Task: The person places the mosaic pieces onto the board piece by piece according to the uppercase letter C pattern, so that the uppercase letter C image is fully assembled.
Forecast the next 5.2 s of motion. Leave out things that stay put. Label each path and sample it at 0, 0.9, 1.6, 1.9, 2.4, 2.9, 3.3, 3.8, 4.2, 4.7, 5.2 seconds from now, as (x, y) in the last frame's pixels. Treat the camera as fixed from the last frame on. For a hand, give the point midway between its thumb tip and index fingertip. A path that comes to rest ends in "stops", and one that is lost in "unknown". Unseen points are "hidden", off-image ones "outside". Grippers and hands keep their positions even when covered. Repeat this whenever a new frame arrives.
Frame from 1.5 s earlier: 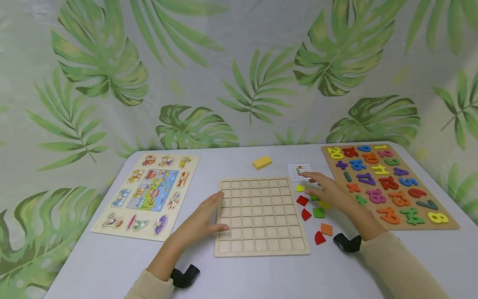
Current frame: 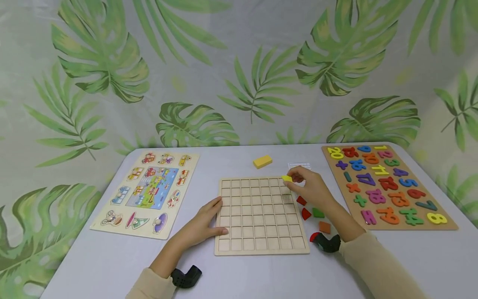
yellow quarter-circle tile: (288, 178) (252, 188) (250, 191) (250, 191) stops
red square tile: (302, 201) (302, 201) (302, 201) (302, 201) (302, 201) (302, 201) (302, 201) (302, 201) (302, 201) (302, 198) (282, 184)
right hand: (288, 180) (254, 189) (255, 192) (251, 191) (251, 191) (251, 190) (252, 189) (280, 182) (299, 195) (303, 198) (283, 184)

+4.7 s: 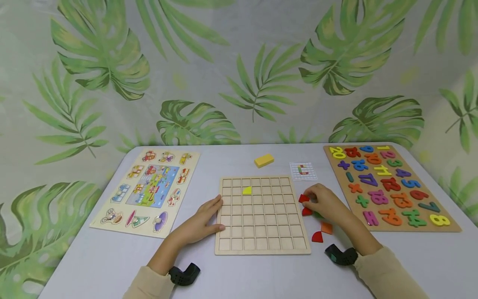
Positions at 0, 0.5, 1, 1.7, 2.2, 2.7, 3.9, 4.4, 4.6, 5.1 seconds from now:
red square tile: (304, 199) (284, 183) (257, 185) (256, 190) stops
yellow quarter-circle tile: (327, 205) (327, 205) (327, 205) (327, 205) (327, 205) hidden (328, 211) (314, 195) (297, 188) (270, 186)
right hand: (304, 198) (285, 184) (259, 185) (259, 188) (261, 185) (296, 184) (325, 211) (312, 195) (296, 188) (270, 186)

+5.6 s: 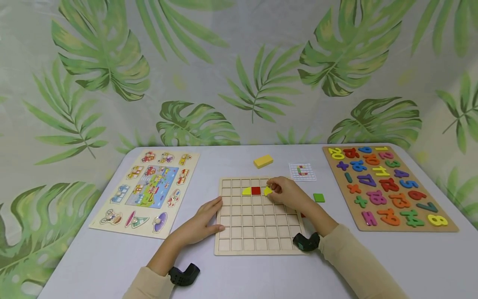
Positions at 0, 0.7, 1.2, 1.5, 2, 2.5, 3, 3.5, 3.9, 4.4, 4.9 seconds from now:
green square tile: (319, 198) (319, 198) (319, 198) (319, 198) (319, 198) (319, 198) (319, 198) (318, 198) (316, 196) (287, 184) (251, 193)
right hand: (269, 189) (270, 193) (269, 190) (270, 191) (269, 190) (273, 183) (307, 186) (318, 196) (316, 195) (289, 184) (255, 194)

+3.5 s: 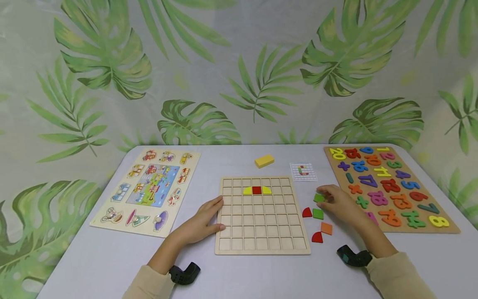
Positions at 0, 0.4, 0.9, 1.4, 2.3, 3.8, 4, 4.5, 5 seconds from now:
green square tile: (319, 198) (317, 196) (288, 184) (252, 192) (249, 198) stops
green square tile: (318, 213) (318, 213) (318, 213) (318, 213) (318, 213) (318, 213) (318, 213) (318, 211) (297, 203)
right hand: (319, 196) (317, 195) (290, 184) (256, 193) (252, 198) (312, 208) (316, 211) (319, 211) (299, 204)

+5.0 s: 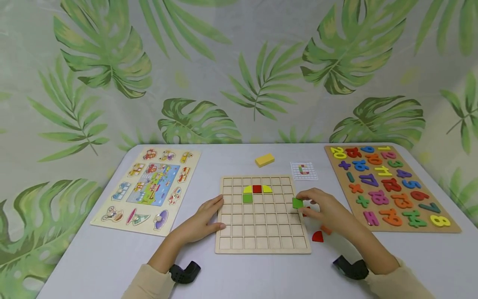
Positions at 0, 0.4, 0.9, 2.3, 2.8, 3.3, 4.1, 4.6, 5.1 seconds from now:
green square tile: (297, 203) (266, 206) (252, 207) stops
red quarter-circle tile: (305, 213) (305, 213) (305, 213) (305, 213) (305, 213) (308, 212) (281, 206) (251, 217) (250, 218)
right hand: (299, 204) (268, 205) (254, 208) (285, 197) (307, 208) (305, 210) (284, 207) (253, 217) (252, 218)

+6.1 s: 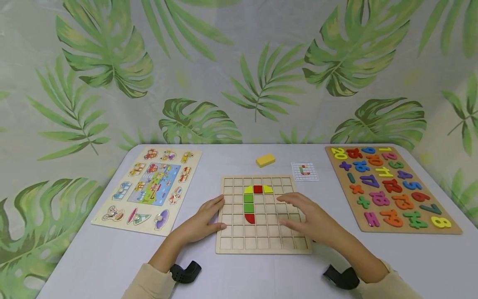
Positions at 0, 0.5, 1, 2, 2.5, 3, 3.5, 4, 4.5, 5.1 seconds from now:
orange square tile: (328, 228) (328, 228) (327, 230) (294, 215) (265, 218) (261, 219) stops
right hand: (281, 210) (322, 219) (324, 227) (297, 215) (269, 217) (265, 218) (275, 213) (312, 226) (316, 236) (316, 239)

